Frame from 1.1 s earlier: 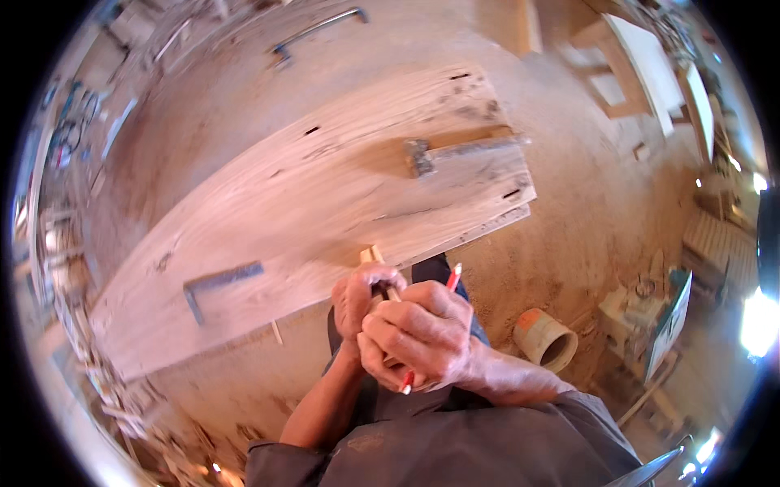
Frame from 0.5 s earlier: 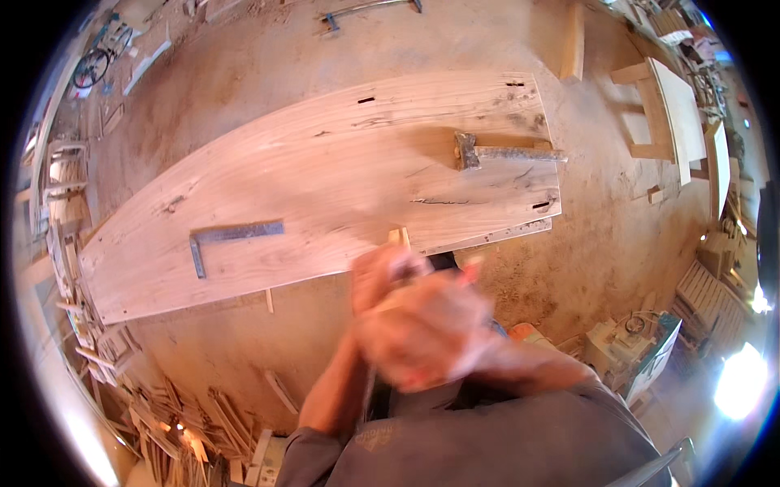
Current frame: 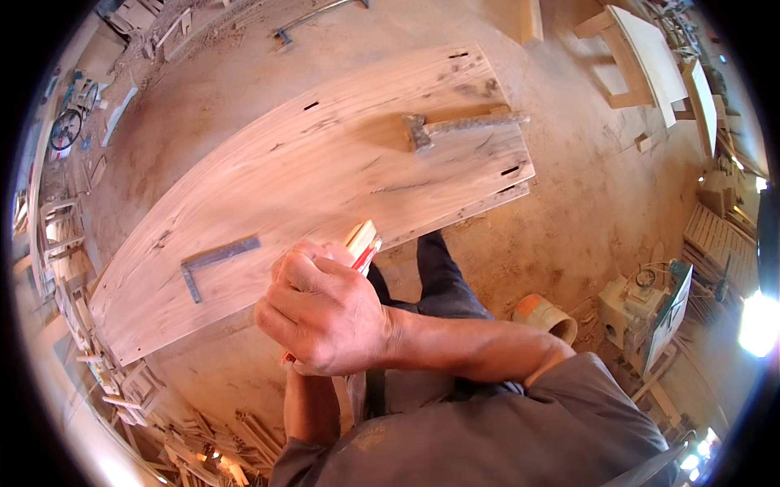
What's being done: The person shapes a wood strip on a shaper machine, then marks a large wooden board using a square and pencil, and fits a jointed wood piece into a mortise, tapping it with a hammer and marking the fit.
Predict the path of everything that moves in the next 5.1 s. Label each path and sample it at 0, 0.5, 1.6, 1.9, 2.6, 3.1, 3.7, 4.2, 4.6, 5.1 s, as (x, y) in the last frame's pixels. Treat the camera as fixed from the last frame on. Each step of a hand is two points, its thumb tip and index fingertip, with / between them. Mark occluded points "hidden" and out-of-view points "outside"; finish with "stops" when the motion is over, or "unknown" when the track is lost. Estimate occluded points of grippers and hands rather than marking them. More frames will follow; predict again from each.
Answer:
jointed wood piece: (356, 243) hidden (303, 340) (345, 368) (605, 274) (629, 258) (670, 205) (665, 220) (637, 262) (517, 373)
red pencil: (360, 262) (379, 313) hidden hidden hidden hidden hidden hidden hidden hidden
left hand: (376, 242)/(367, 240) (386, 245)/(378, 243) (354, 309)/(352, 299) (403, 323)/(393, 308) (480, 224)/(469, 209) (483, 225)/(477, 225) (603, 163)/(598, 156) (657, 234)/(642, 218) (634, 289)/(623, 287) (526, 376)/(528, 367)
right hand: (319, 343)/(309, 318) (351, 313)/(351, 295) (382, 348)/(375, 312) (431, 371)/(414, 334) (602, 305)/(597, 308) (629, 282)/(622, 282) (672, 234)/(670, 232) (686, 213)/(673, 201) (650, 230)/(634, 223) (558, 244)/(550, 237)

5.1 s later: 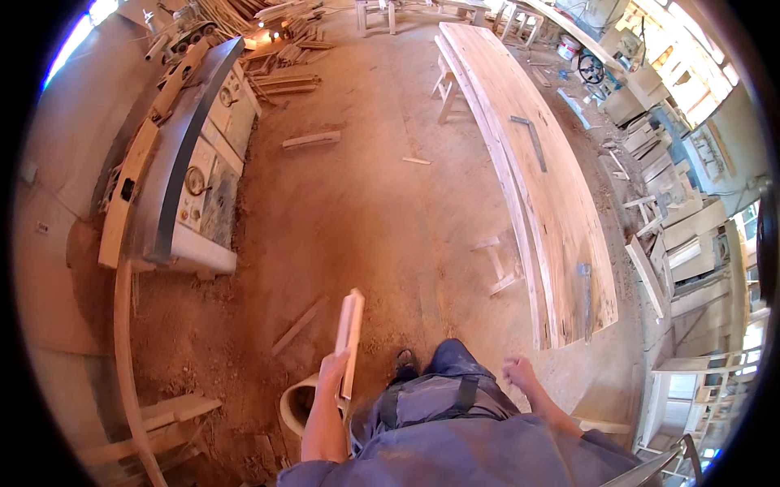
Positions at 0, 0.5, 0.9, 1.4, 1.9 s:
jointed wood piece: (349, 341) (311, 233) (294, 166) (283, 111) (297, 81)
left hand: (349, 350)/(347, 358) (323, 335)/(320, 346) (305, 259)/(300, 268) (283, 114)/(284, 118) (297, 80)/(298, 82)
right hand: (504, 366)/(503, 362) (475, 260)/(478, 265) (417, 117)/(417, 118) (418, 159)/(421, 162) (409, 29)/(407, 29)

